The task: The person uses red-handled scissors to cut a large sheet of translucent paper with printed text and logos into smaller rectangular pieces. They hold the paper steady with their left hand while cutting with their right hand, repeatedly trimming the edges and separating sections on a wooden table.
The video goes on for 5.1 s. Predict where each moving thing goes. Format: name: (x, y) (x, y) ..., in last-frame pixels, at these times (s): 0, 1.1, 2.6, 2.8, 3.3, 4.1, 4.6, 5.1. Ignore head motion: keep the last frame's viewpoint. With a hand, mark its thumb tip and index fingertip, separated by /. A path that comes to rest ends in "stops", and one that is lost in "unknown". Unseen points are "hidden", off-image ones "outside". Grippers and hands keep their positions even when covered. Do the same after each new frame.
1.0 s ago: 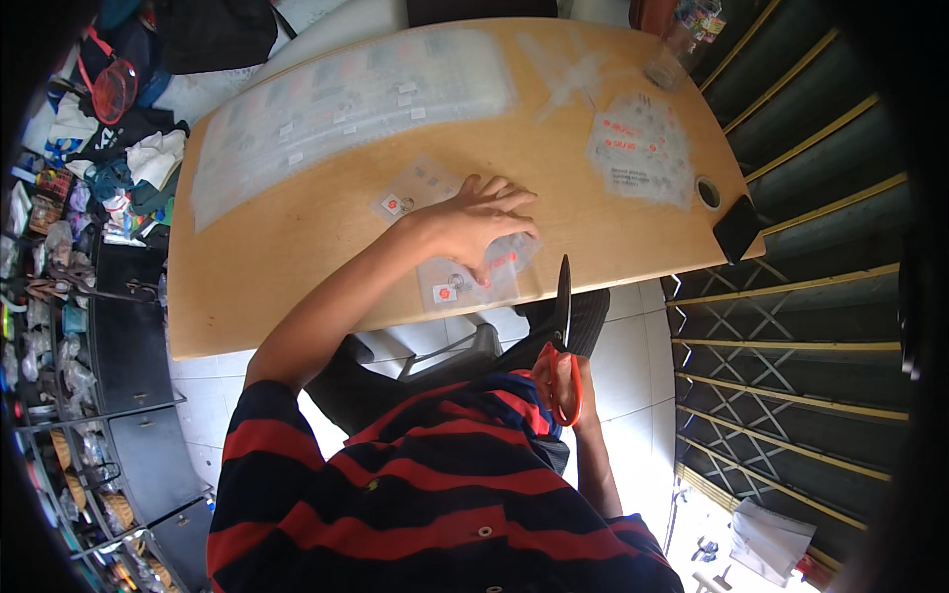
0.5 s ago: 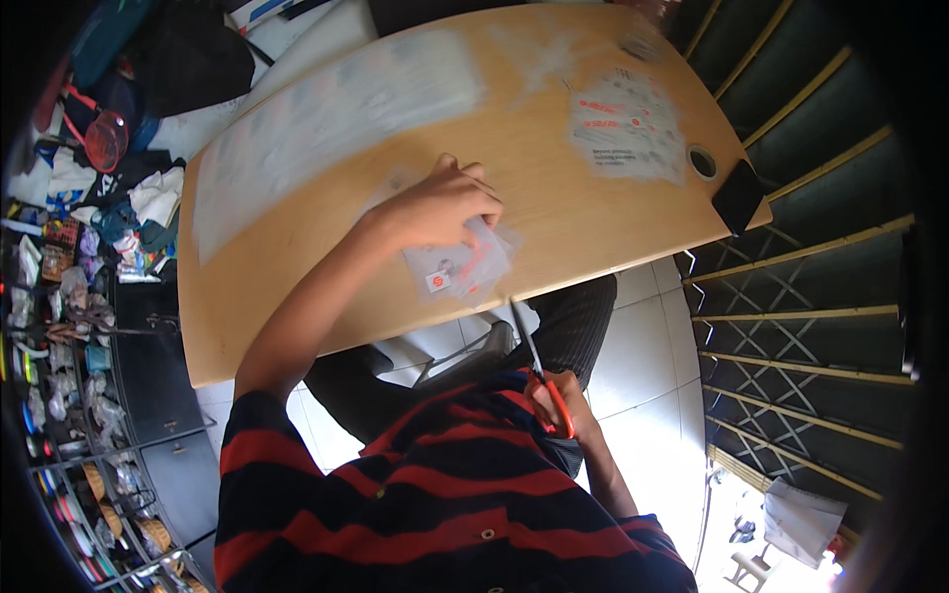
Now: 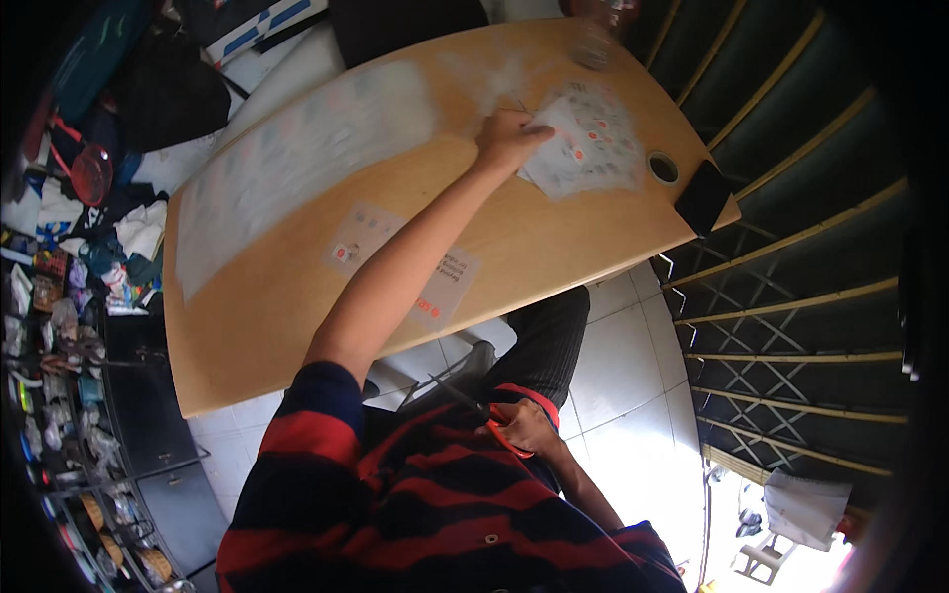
red-handled scissors: (491, 417) (499, 424) (481, 371) (483, 373) (486, 371) (474, 368) (467, 365) (460, 358)
translucent printed paper strip: (400, 267) (379, 317) (364, 311) (366, 313) (365, 311) (361, 315) (363, 322) (361, 324)
left hand: (546, 138)/(534, 136) (418, 363)/(398, 311) (422, 343)/(430, 325) (421, 344)/(430, 326) (418, 341)/(429, 326) (416, 340)/(425, 329) (417, 346)/(429, 338) (417, 351)/(426, 342)
right hand: (478, 433)/(505, 425) (491, 444)/(497, 438) (476, 378)/(499, 419) (478, 379)/(500, 420) (479, 376)/(509, 418) (466, 376)/(496, 422) (458, 368)/(486, 415) (450, 360)/(481, 406)

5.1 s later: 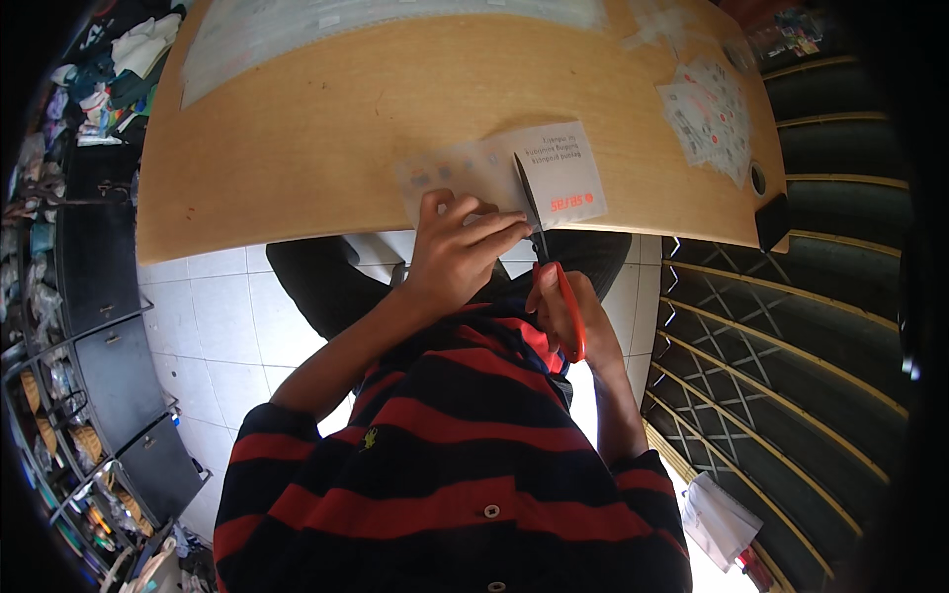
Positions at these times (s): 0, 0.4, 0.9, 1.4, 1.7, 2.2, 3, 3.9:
red-handled scissors: (544, 259) (542, 252) (541, 242) (524, 216) (516, 229) (601, 278) (614, 317) (536, 319)
translucent printed paper strip: (500, 181) (502, 184) (491, 194) (462, 185) (427, 169) (499, 155) (692, 106) hidden
translucent paper piece with red logo and black text: hidden hidden hidden hidden (548, 162) (546, 166) (693, 110) (688, 129)
left hand: (501, 235)/(522, 229) (502, 239)/(522, 237) (500, 257)/(519, 245) (479, 239)/(502, 227) (450, 198)/(461, 186) (522, 223)/(549, 195) (691, 139)/(712, 140) (645, 50)/(638, 23)
right hand: (544, 259)/(540, 318) (540, 254)/(537, 310) (540, 235)/(529, 299) (528, 207)/(522, 279) (512, 236)/(514, 296) (613, 296)/(568, 323) (627, 329)/(578, 341) (529, 321)/(531, 344)

